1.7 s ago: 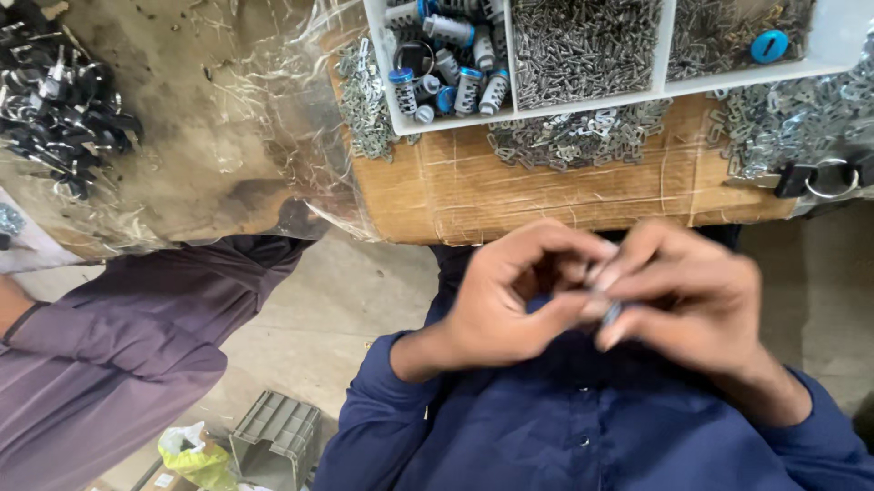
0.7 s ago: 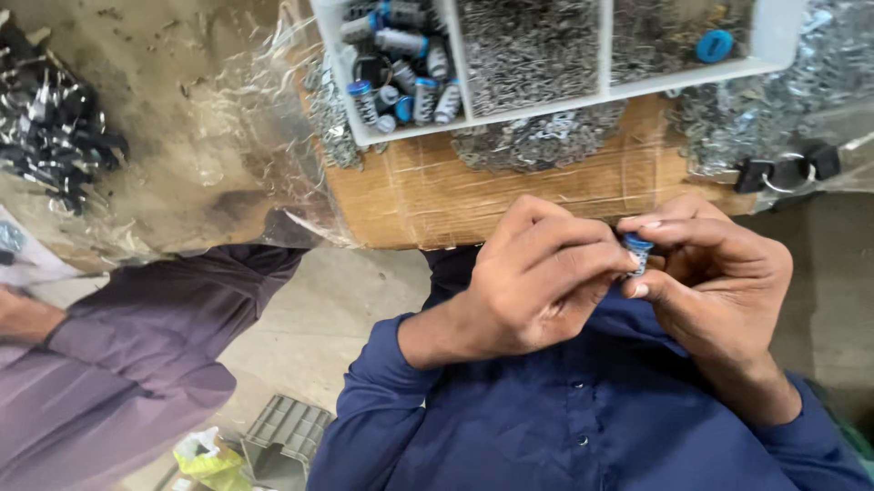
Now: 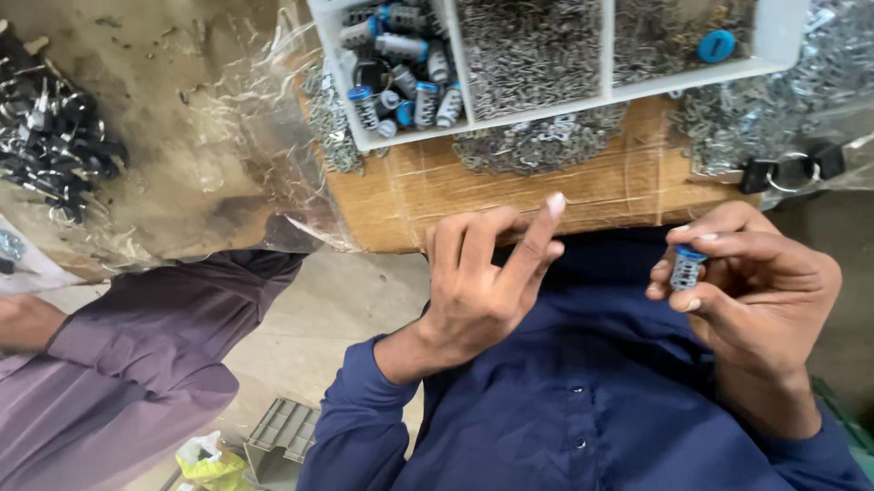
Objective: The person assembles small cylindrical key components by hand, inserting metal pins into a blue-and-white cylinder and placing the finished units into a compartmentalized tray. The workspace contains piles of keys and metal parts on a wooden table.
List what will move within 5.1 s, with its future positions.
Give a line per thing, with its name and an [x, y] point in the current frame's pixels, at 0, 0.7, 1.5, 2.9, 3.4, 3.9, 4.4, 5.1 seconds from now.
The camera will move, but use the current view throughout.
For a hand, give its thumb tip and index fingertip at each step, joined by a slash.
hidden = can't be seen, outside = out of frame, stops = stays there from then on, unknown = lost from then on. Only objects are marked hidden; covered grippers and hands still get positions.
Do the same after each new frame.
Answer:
blue-capped lock cylinder: [686, 269] [690, 274] [580, 275] [565, 269] [563, 248] [640, 314] [655, 252] hidden
black-headed keys on a ring: [792, 169] [792, 169] [792, 169] [792, 169] [792, 169] [792, 169] [495, 259] hidden
left hand: [572, 243]/[577, 198] [595, 242]/[624, 216] [548, 299]/[564, 290] [457, 214]/[400, 168] [467, 262]/[462, 260] [633, 325]/[656, 267] [589, 272]/[584, 256] [350, 184]/[354, 165]
right hand: [676, 290]/[699, 241] [677, 288]/[698, 250] [582, 304]/[582, 260] [566, 292]/[563, 252] [569, 273]/[570, 229] [662, 337]/[661, 288] [680, 263]/[666, 251] [544, 255]/[552, 171]

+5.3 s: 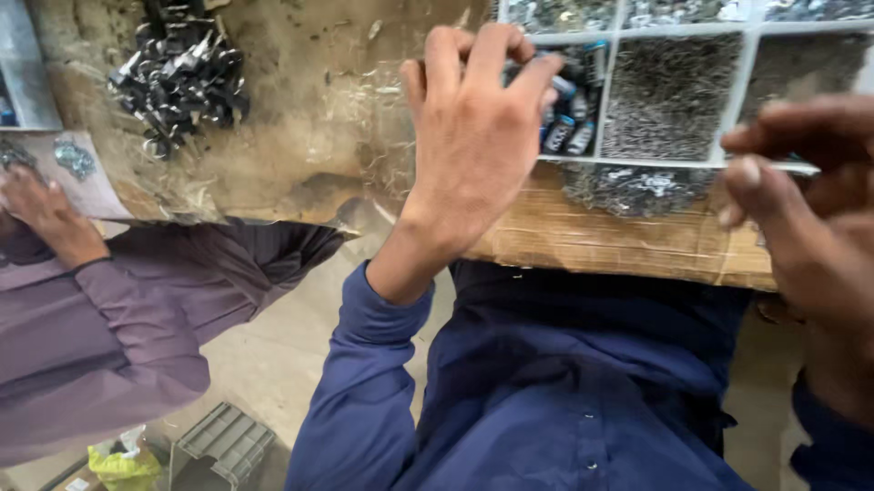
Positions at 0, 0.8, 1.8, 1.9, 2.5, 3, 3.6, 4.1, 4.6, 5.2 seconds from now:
blue-capped lock cylinder: hidden [767, 33] [741, 71] [740, 73] [741, 78] [760, 56] [749, 70] [740, 77] [754, 57] [745, 76]
left hand: [528, 101]/[531, 80] [680, 70]/[680, 52] [738, 53]/[726, 47] [740, 52]/[725, 47] [725, 68]/[722, 50] [705, 60]/[710, 21] [730, 55]/[734, 35] [723, 70]/[714, 44] [718, 67]/[717, 45] [723, 73]/[718, 48]
right hand: [732, 161]/[757, 118] [781, 26]/outside [724, 92]/[765, 61] [722, 93]/[762, 63] [729, 89]/[767, 61] [746, 78]/[799, 30] [735, 97]/[798, 48] [732, 100]/[770, 60] [740, 90]/[793, 33] [729, 104]/[771, 59]

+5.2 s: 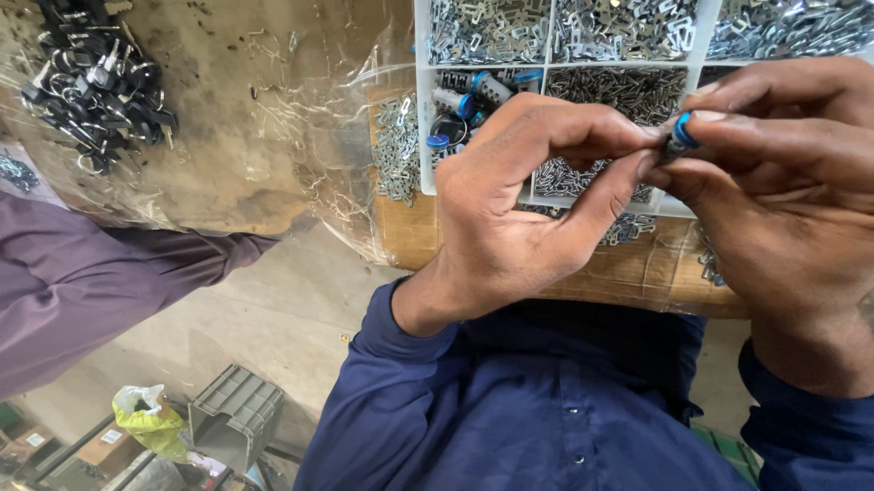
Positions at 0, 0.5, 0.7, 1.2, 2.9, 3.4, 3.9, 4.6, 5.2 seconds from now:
blue-capped lock cylinder: [677, 138] [674, 144] [670, 148] [683, 136] [752, 405] outside [845, 342] [525, 382] [555, 346]
black-headed keys on a ring: hidden hidden hidden hidden hidden [791, 411] [760, 323] stops
left hand: [638, 159]/[627, 137] [630, 167]/[607, 154] [637, 169]/[604, 154] [633, 148]/[611, 129] outside [747, 418]/[779, 400] [556, 316]/[567, 308] [445, 307]/[393, 250] [528, 358]/[518, 357]
right hand: [663, 162]/[703, 127] [656, 174]/[694, 137] [653, 174]/[684, 147] [673, 166]/[711, 130] [729, 420]/[775, 407] outside [791, 353]/[871, 327] [522, 394]/[524, 365] [550, 363]/[562, 328]

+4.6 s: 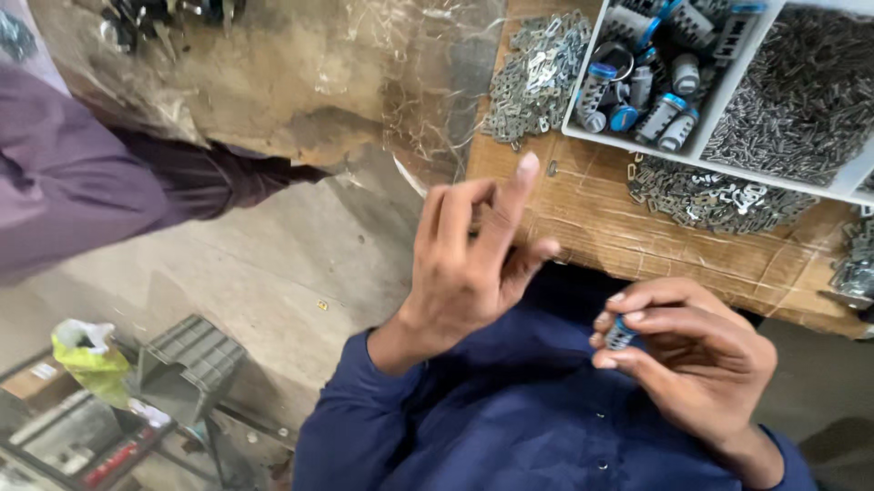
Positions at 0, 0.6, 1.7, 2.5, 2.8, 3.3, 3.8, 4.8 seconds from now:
blue-capped lock cylinder: [620, 333] [655, 301] [680, 317] [683, 335] [685, 328] [655, 328] [695, 344] [721, 336]
left hand: [572, 231]/[546, 148] [651, 301]/[663, 291] [618, 292]/[624, 289] [636, 276]/[653, 234] [598, 297]/[637, 292] [643, 357]/[688, 346] [616, 288]/[646, 287] [706, 350]/[769, 353]
right hand: [610, 346]/[625, 315] [643, 320]/[669, 283] [668, 336]/[697, 292] [670, 351]/[697, 315] [674, 344]/[706, 306] [654, 343]/[670, 306] [685, 360]/[714, 322] [705, 360]/[737, 327]

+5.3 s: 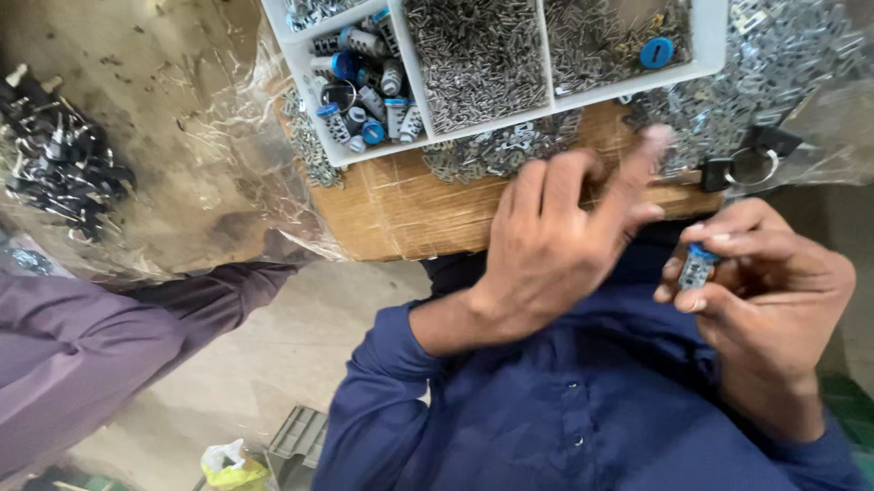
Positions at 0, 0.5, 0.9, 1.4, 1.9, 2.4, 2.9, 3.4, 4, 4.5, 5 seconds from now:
blue-capped lock cylinder: [696, 267] [676, 277] [637, 254] [607, 270] [618, 273] [709, 265] [636, 250] [635, 263] [854, 223] [515, 241] [542, 269]
black-headed keys on a ring: [748, 161] [748, 161] [748, 161] [748, 161] [748, 161] [748, 161] [748, 161] [748, 161] [675, 218] [451, 294] [519, 307]
left hand: [651, 209]/[659, 143] [586, 249]/[607, 218] [612, 279]/[629, 263] [570, 291]/[609, 280] [573, 293]/[602, 281] [640, 223]/[639, 165] [598, 272]/[614, 256] [601, 301]/[628, 284] [675, 233]/[656, 181] [464, 283]/[427, 269] [503, 314]/[495, 303]
right hand: [684, 290]/[707, 247] [661, 297]/[686, 255] [630, 274]/[647, 238] [614, 288]/[618, 247] [614, 291]/[624, 249] [694, 298]/[715, 245] [637, 276]/[648, 224] [628, 298]/[639, 257] [854, 222]/[867, 208] [523, 240]/[511, 220] [574, 276]/[569, 260]

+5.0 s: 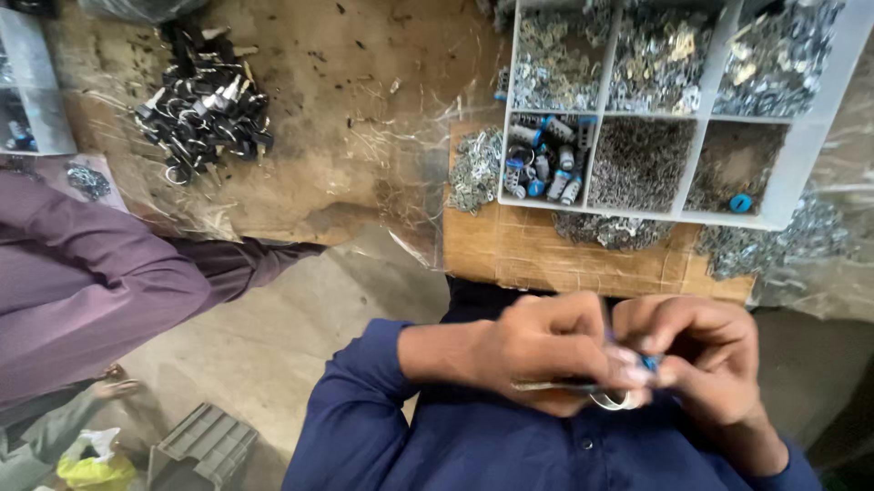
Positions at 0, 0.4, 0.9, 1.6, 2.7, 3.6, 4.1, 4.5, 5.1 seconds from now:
blue-capped lock cylinder: hidden hidden [714, 156] [685, 152] [677, 167] [685, 154] [684, 153] [679, 159] [687, 146]
left hand: [611, 391]/[631, 384] [550, 146]/[538, 104] [656, 187]/[659, 159] [659, 155]/[661, 134] [653, 171]/[645, 168] [639, 152]/[639, 136] [659, 162]/[655, 153] [655, 173]/[663, 148] [656, 152]/[651, 138]
right hand: [660, 375]/[653, 360] [673, 294]/[689, 229] [733, 152]/[733, 124] [674, 163]/[706, 134] [672, 171]/[699, 146] [671, 167]/[704, 142] [669, 161]/[703, 138] [672, 165]/[693, 148] [680, 148]/[700, 121]

